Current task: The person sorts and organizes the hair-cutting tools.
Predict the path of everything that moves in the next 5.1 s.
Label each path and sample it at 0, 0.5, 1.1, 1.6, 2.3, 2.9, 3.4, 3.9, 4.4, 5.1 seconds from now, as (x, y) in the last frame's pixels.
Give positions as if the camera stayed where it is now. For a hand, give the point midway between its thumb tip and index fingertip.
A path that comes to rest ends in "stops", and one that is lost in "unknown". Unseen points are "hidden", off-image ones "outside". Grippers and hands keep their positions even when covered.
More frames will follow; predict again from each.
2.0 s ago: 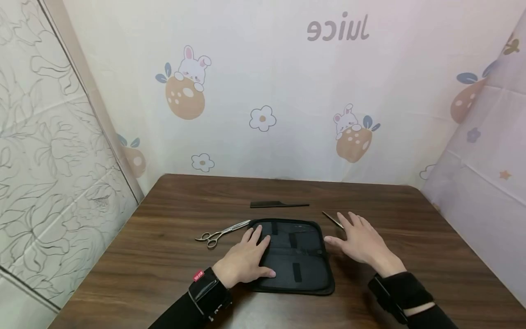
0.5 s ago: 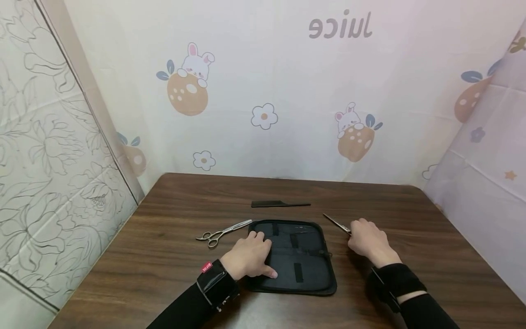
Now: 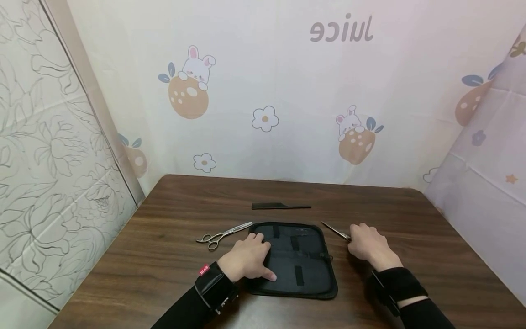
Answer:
silver pointed cutting scissors: (344, 236) (343, 238) (334, 238) (325, 236) (318, 234) (311, 234) (303, 235) (298, 233) (293, 233) (287, 231)
left hand: (282, 264) (281, 263) (281, 262) (281, 261) (283, 258) (284, 247) (286, 239) (290, 235) (293, 234) (293, 231)
right hand: (364, 243) (361, 250) (351, 250) (344, 249) (333, 242) (325, 242) (318, 243) (312, 242) (306, 241) (301, 241)

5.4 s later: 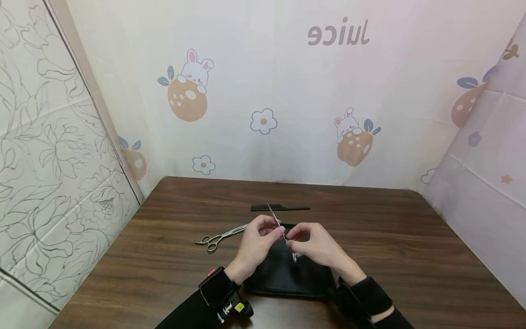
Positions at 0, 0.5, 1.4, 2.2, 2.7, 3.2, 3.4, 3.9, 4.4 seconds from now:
silver pointed cutting scissors: (283, 232) (280, 230) (274, 228) (270, 226) (269, 225) (269, 226) (268, 225) (266, 223) (260, 219)
left hand: (289, 228) (287, 226) (282, 222) (279, 219) (279, 218) (279, 220) (278, 218) (277, 218) (273, 215)
right hand: (297, 243) (294, 242) (299, 239) (311, 254) (315, 264) stops

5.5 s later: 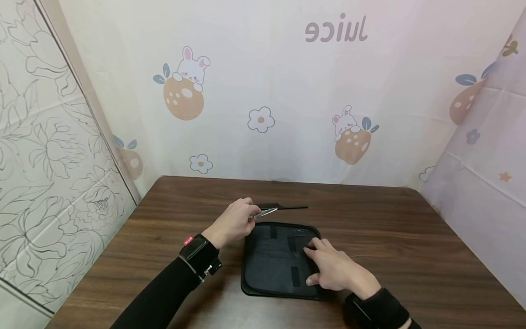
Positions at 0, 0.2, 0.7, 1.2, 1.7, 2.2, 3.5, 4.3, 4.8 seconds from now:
silver pointed cutting scissors: (255, 217) (255, 219) (251, 226) (251, 229) (252, 230) (256, 230) (267, 231) (269, 231) (263, 230)
left hand: (265, 219) (263, 221) (258, 227) (257, 232) (258, 232) (262, 233) (271, 234) (273, 234) (266, 232)

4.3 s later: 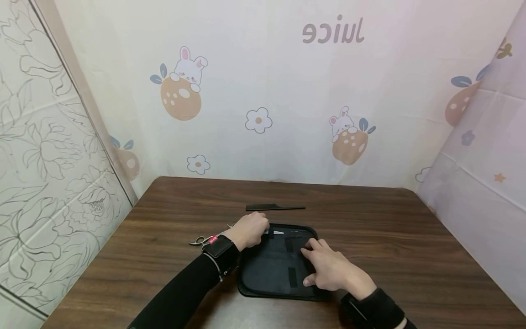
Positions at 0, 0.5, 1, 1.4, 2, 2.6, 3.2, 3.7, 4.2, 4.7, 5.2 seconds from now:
left hand: (270, 235) (264, 233) (261, 233) (261, 234) (262, 233) (267, 235) (270, 235) (271, 234) (266, 232) (260, 233) (258, 233)

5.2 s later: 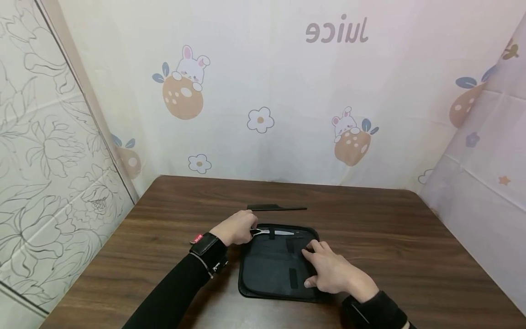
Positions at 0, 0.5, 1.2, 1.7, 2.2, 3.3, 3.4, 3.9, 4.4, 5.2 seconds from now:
silver pointed cutting scissors: (269, 231) (269, 231) (270, 231) (272, 232) (275, 233) stops
left hand: (259, 233) (260, 234) (262, 234) (266, 234) (270, 234) (274, 235) (274, 235) (274, 235) (276, 237) (271, 235)

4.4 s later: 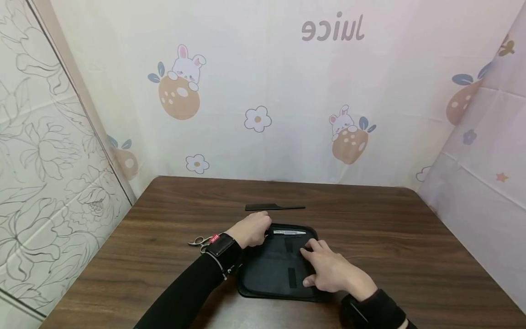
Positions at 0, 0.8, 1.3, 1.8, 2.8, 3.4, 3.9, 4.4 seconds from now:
silver thinning shears: (201, 242) (201, 242) (201, 242) (201, 242) (201, 242) (218, 236) stops
left hand: (274, 235) (268, 233) (267, 235) (267, 235) (235, 234) (221, 243) stops

